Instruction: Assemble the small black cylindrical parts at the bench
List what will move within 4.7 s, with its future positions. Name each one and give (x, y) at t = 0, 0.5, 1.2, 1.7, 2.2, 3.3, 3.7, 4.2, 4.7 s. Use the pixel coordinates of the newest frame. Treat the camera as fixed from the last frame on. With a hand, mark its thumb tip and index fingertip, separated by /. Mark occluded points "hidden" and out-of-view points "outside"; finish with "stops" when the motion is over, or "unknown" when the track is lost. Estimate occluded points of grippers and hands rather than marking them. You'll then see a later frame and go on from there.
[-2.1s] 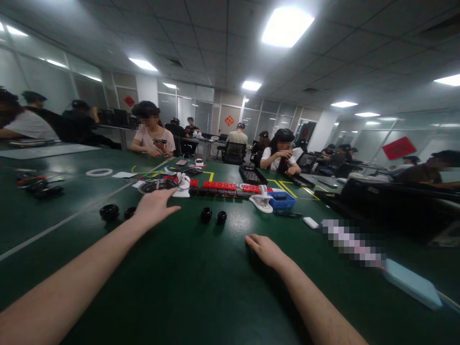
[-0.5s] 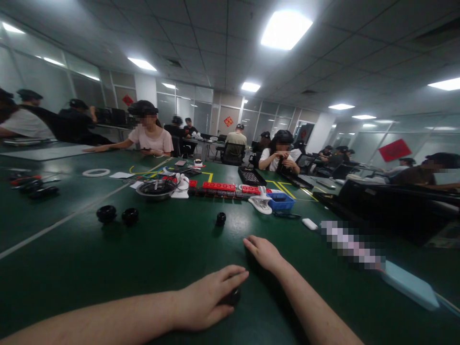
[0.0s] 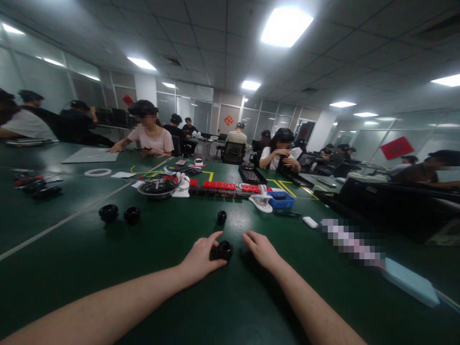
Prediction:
left hand: (224, 262)/(223, 234) (223, 261)/(222, 232) (225, 267)/(226, 234) (225, 268)/(227, 234) (221, 269)/(227, 234) (224, 270)/(225, 235) (224, 270)/(226, 233) (225, 270)/(227, 250) (225, 269)/(227, 253)
right hand: (242, 236)/(242, 239) (230, 258)/(229, 231) (230, 260)/(226, 234) (230, 258)/(227, 233) (223, 261)/(228, 237) (231, 263)/(224, 234) (224, 260)/(229, 235) (233, 260)/(228, 233) (229, 263)/(224, 236)

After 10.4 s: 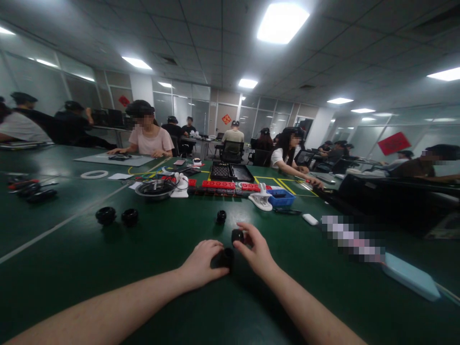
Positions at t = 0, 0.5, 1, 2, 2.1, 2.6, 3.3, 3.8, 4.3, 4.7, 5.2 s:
black cylindrical threaded body: (225, 258) (194, 251) (95, 239) (87, 236) stops
black round threaded ring: (238, 237) (241, 241) (240, 242) (234, 243) (231, 246) (228, 260) (219, 263) (229, 275) (196, 267) (129, 239) (74, 209)
left hand: (227, 272)/(226, 256) (200, 259)/(194, 249) (97, 239)/(86, 236) (195, 266)/(199, 238) (216, 255)/(214, 230) (231, 258)/(233, 258) (219, 277)/(228, 260) (229, 296)/(241, 268) (192, 284)/(205, 266) (134, 248)/(132, 237) (93, 204)/(73, 194)
right hand: (236, 244)/(236, 227) (238, 244)/(242, 235) (238, 248)/(240, 231) (234, 252)/(230, 233) (231, 257)/(227, 234) (233, 268)/(222, 248) (239, 241)/(236, 229) (239, 239)/(236, 231) (240, 236)/(237, 233) (239, 237)/(235, 235) (239, 238)/(234, 238)

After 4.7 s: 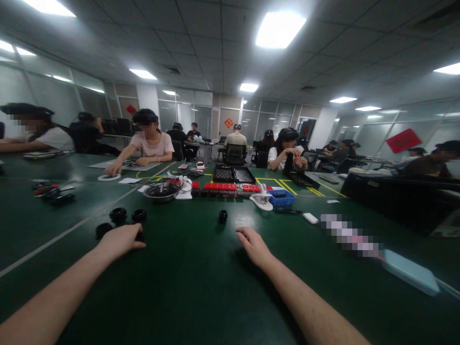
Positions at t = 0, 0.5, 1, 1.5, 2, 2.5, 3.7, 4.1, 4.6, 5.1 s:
black round threaded ring: (139, 236) (93, 208) (100, 220) (106, 225) stops
smaller black cylindrical threaded body: (223, 218) (223, 218) (223, 218) (223, 218) (223, 218) (220, 215) (224, 264) (224, 264) (227, 262) (223, 262)
smaller black threaded ring: (223, 214) (223, 214) (223, 214) (223, 214) (223, 214) (224, 214) (234, 260) stops
left hand: (143, 244)/(142, 235) (109, 204)/(92, 196) (117, 218)/(104, 215) (126, 218)/(100, 209) (221, 228)/(209, 206) (228, 220)/(219, 204) (239, 286)/(232, 260) (236, 281)/(229, 260) stops
right hand: (239, 234)/(235, 232) (238, 234)/(234, 235) (237, 234)/(234, 237) (237, 235)/(234, 239) (236, 235)/(232, 240) (235, 236)/(232, 243) (228, 270)/(233, 258) (230, 269)/(231, 259) (235, 267)/(224, 258) (229, 260)/(228, 241)

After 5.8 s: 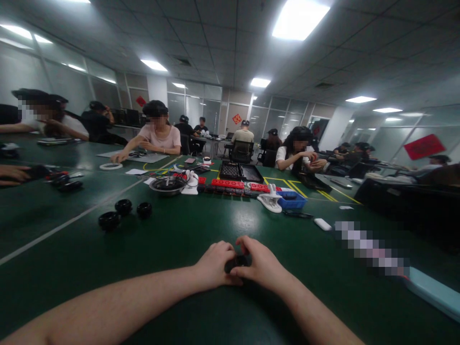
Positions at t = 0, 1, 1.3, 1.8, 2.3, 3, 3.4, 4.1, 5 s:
left hand: (241, 287)/(237, 264) (239, 274)/(235, 255) stops
right hand: (235, 274)/(237, 248) (242, 264)/(233, 236) (232, 264)/(236, 237) (233, 262)/(237, 236) (244, 263)/(235, 237) (236, 263)/(234, 238) (240, 263)/(231, 242) (239, 263)/(232, 242) (243, 265)/(233, 248)

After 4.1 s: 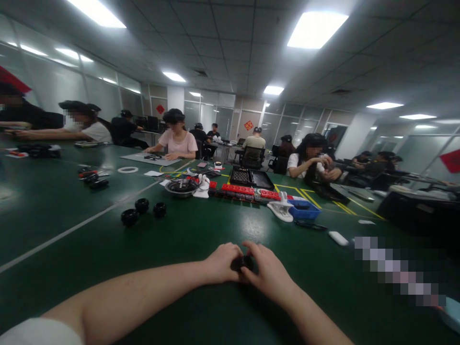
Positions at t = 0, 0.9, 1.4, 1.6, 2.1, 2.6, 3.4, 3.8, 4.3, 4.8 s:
smaller black cylindrical threaded body: (236, 264) (239, 264) (241, 263) (241, 264) (224, 255) (171, 226) (158, 224) (150, 222) stops
smaller black threaded ring: (247, 262) (250, 261) (265, 245) (265, 246) (263, 247) (263, 247) (263, 247) (265, 242) (261, 245) (254, 254)
left hand: (246, 281)/(242, 263) (246, 281)/(243, 264) (244, 277)/(252, 257) (244, 278)/(255, 249) (221, 267)/(227, 254) (168, 229)/(170, 222) (161, 220)/(156, 215) (235, 272)/(246, 250) (253, 266)/(254, 231) (248, 263)/(256, 246)
right hand: (248, 269)/(242, 247) (252, 271)/(243, 253) (261, 245)/(261, 239) (261, 247)/(265, 242) (260, 250)/(265, 242) (259, 249)/(264, 240) (259, 249)/(262, 239) (263, 241)/(261, 236) (259, 244)/(259, 236) (250, 259)/(254, 235)

